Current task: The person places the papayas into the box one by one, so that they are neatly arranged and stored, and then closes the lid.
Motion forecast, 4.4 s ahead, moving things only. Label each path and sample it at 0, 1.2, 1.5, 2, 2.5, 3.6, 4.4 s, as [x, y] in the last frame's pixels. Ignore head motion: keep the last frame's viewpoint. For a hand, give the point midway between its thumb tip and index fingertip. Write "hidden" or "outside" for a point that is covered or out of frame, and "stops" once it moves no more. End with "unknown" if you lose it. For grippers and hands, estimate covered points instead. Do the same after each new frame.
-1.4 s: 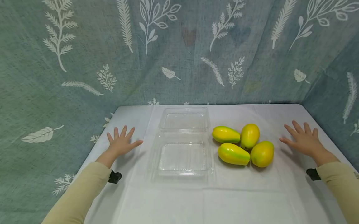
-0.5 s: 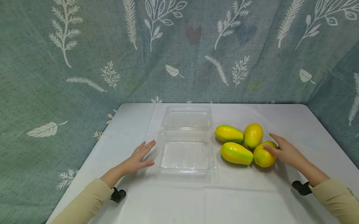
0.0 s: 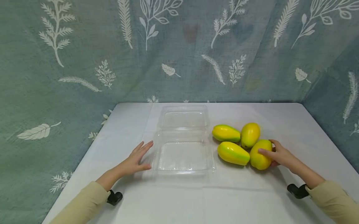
yellow-green papaya: [261, 155] [264, 135] [260, 128] [247, 118] [231, 115] [193, 119] [178, 128]
right hand: [259, 144] [258, 126] [255, 119] [241, 110] [223, 108] [183, 115] [168, 125]

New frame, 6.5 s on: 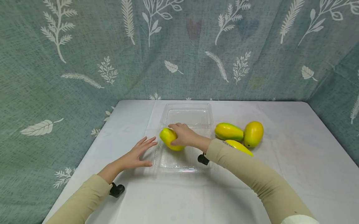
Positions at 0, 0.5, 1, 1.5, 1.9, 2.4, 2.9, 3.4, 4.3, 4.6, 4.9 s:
yellow-green papaya: [253, 134] [253, 134] [253, 134] [253, 134] [253, 134] [253, 134] [254, 133] [256, 131] [256, 123] [255, 120] [254, 116]
right hand: [163, 134] [171, 125] [201, 120] [228, 120] [244, 120] [246, 132] [246, 137] [250, 132] [251, 123] [250, 117] [248, 114]

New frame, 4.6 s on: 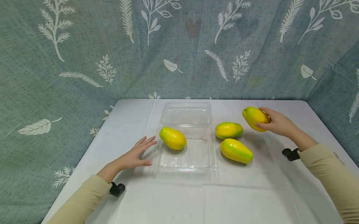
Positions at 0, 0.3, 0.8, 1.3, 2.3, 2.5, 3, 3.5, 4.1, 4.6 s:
yellow-green papaya: [256, 119] [254, 116] [245, 112] [232, 113] [205, 126] [202, 128] [197, 135] [195, 138] [194, 141] [193, 145]
right hand: [250, 116] [248, 113] [238, 109] [224, 110] [197, 123] [194, 125] [189, 132] [188, 136] [190, 136] [213, 127]

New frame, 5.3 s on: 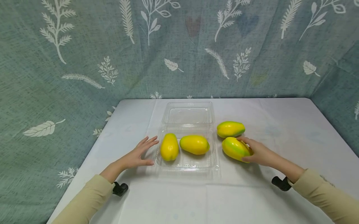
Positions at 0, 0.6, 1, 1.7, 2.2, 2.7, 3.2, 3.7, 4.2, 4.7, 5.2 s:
yellow-green papaya: [237, 150] [238, 148] [238, 145] [237, 137] [225, 139] [212, 147] [204, 151] [201, 153] [194, 155] [195, 157] [196, 157]
right hand: [231, 148] [233, 148] [235, 145] [234, 135] [223, 137] [209, 142] [198, 145] [190, 147] [182, 150] [182, 153] [189, 150]

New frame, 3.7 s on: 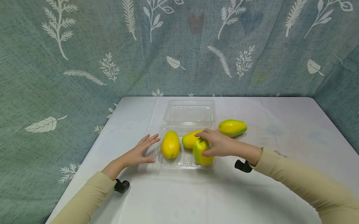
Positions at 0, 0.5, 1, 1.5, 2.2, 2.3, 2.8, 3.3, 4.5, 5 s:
yellow-green papaya: [203, 152] [195, 153] [196, 155] stops
yellow-green papaya: [233, 128] [233, 128] [233, 128] [233, 128] [233, 128] [233, 128] [233, 128] [231, 128] [232, 125] [233, 119]
right hand: [192, 146] [184, 149] [183, 152] [190, 148] [219, 126] [222, 125] [228, 124] [227, 126] [228, 125] [230, 118]

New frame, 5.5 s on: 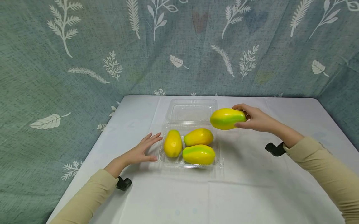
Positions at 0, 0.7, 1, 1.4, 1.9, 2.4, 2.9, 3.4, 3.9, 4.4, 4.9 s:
yellow-green papaya: [173, 144] [173, 144] [173, 144] [173, 144] [173, 144] [173, 144] [173, 144] [173, 144] [173, 144] [172, 136] [170, 139]
yellow-green papaya: [228, 119] [203, 132] [194, 140] [183, 149] [174, 148] [173, 148] [171, 151] [174, 153] [176, 153] stops
right hand: [226, 117] [200, 128] [191, 134] [176, 142] [163, 141] [160, 140] [162, 145] [162, 149] [169, 126] [163, 129] [161, 136]

